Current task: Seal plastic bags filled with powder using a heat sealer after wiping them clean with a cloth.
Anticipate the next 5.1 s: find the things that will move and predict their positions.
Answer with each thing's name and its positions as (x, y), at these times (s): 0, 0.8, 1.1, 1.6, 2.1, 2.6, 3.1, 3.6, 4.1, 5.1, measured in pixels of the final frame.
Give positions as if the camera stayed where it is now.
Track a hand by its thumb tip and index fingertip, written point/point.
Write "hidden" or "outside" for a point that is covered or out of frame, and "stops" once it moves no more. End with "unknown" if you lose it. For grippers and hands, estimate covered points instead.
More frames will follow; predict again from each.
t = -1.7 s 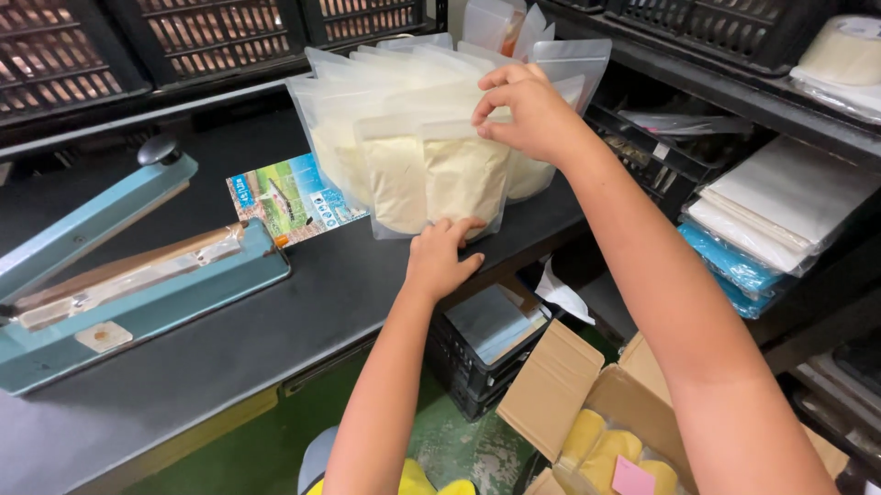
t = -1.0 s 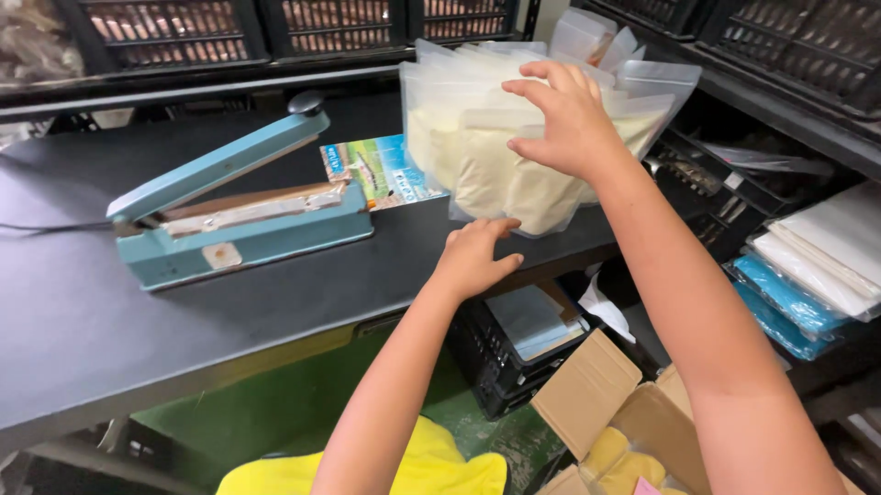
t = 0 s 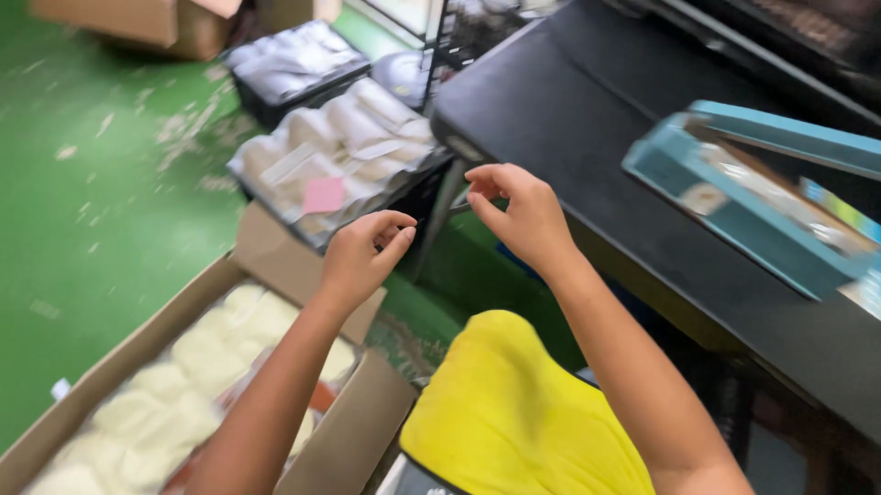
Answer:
clear pouch of cream powder: (336, 360) (336, 360) (336, 360) (182, 393) (152, 381) (225, 358) (347, 322) (496, 326) (566, 325) (655, 422)
yellow cloth with dark trim: (516, 419) (516, 419) (516, 419) (516, 419) (516, 419) (516, 419) (516, 419) (516, 419) (509, 460) (475, 401)
left hand: (411, 235)/(413, 223) (260, 399)/(257, 399) (280, 433)/(266, 443) (284, 417)/(277, 436) (258, 410)/(252, 422) (256, 384)/(276, 391) (322, 341)/(327, 343) (443, 300)/(444, 310) (542, 327)/(534, 337) (657, 483)/(650, 491)
right hand: (471, 199)/(469, 179) (293, 334)/(283, 317) (293, 379)/(282, 361) (308, 396)/(296, 380) (290, 390)/(292, 362) (300, 378)/(317, 362) (403, 353)/(405, 328) (534, 387)/(526, 342) (621, 415)/(629, 386) outside

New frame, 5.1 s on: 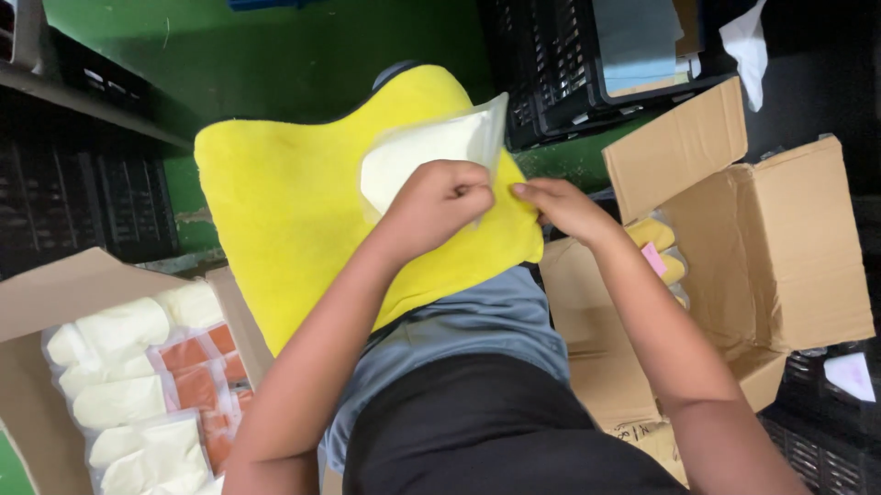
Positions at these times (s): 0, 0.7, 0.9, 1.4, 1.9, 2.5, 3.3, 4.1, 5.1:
clear pouch of cream powder: (420, 155) (437, 176) (436, 178) (431, 185) (432, 188) (433, 219) (426, 218) (425, 216) (379, 159)
yellow cloth with dark trim: (351, 213) (341, 219) (341, 221) (341, 221) (348, 217) (343, 224) (337, 228) (334, 229) (368, 244)
left hand: (483, 198)/(481, 212) (501, 240)/(492, 244) (494, 239)/(486, 243) (508, 236)/(496, 240) (518, 240)/(503, 240) (500, 165)/(486, 175) (483, 159)/(475, 167) (479, 151)/(471, 163) (363, 109)/(348, 121)
right hand: (511, 187)/(511, 193) (501, 224)/(488, 215) (502, 223)/(491, 222) (515, 184)/(520, 210) (515, 182)/(507, 169) (510, 197)/(508, 179) (499, 182)/(493, 168) (485, 200)/(494, 170) (510, 182)/(507, 166)

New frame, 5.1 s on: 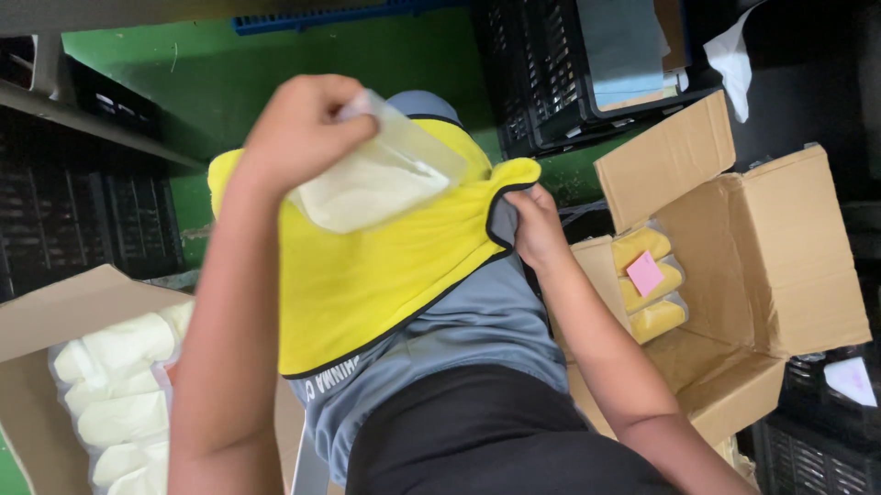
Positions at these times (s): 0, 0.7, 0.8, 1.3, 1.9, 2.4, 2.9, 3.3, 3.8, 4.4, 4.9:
clear pouch of cream powder: (379, 172) (424, 186) (426, 185) (425, 193) (420, 197) (426, 218) (426, 225) (424, 217) (413, 209) stops
yellow cloth with dark trim: (369, 254) (343, 243) (344, 242) (340, 236) (339, 240) stops
left hand: (363, 125)/(349, 137) (477, 252)/(473, 248) (474, 249)/(471, 248) (486, 249)/(474, 249) (495, 256)/(487, 238) (480, 165)/(468, 178) (476, 164)/(465, 182) (474, 155)/(466, 176) (476, 159)/(469, 175) (478, 163)/(470, 176) (481, 171)/(471, 181)
right hand: (506, 192)/(503, 177) (490, 232)/(487, 220) (485, 248)/(479, 225) (494, 196)/(500, 211) (501, 184)/(501, 178) (501, 189)/(493, 184) (488, 183)/(491, 171) (499, 180)/(493, 169) (497, 177)/(490, 170) (492, 188)/(491, 182) (497, 167)/(492, 165)

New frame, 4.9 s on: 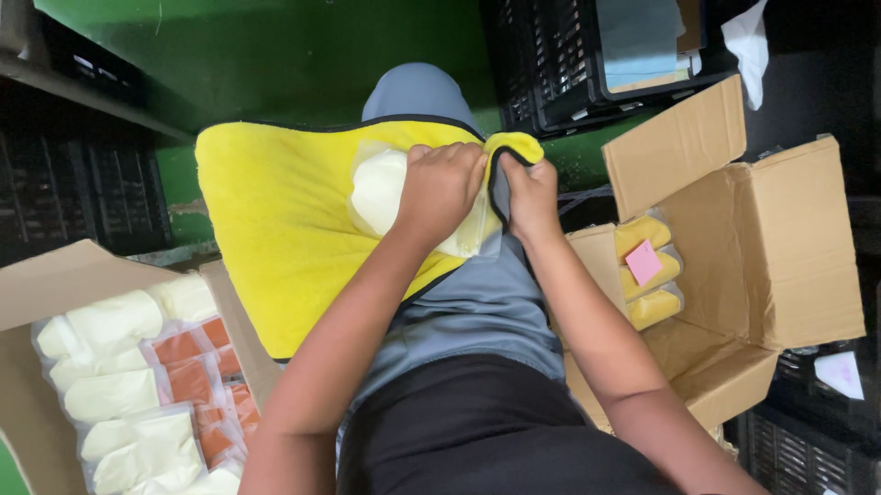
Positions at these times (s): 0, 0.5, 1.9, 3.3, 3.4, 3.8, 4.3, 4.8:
clear pouch of cream powder: (410, 197) (416, 173) (401, 182) outside outside outside outside outside
yellow cloth with dark trim: (330, 224) (342, 231) (368, 257) stops
left hand: (487, 156)/(476, 166) (449, 124)/(445, 137) (411, 214)/(385, 143) outside outside outside outside outside
right hand: (502, 151)/(498, 149) (503, 223)/(513, 201) (435, 149)/(427, 149) unknown

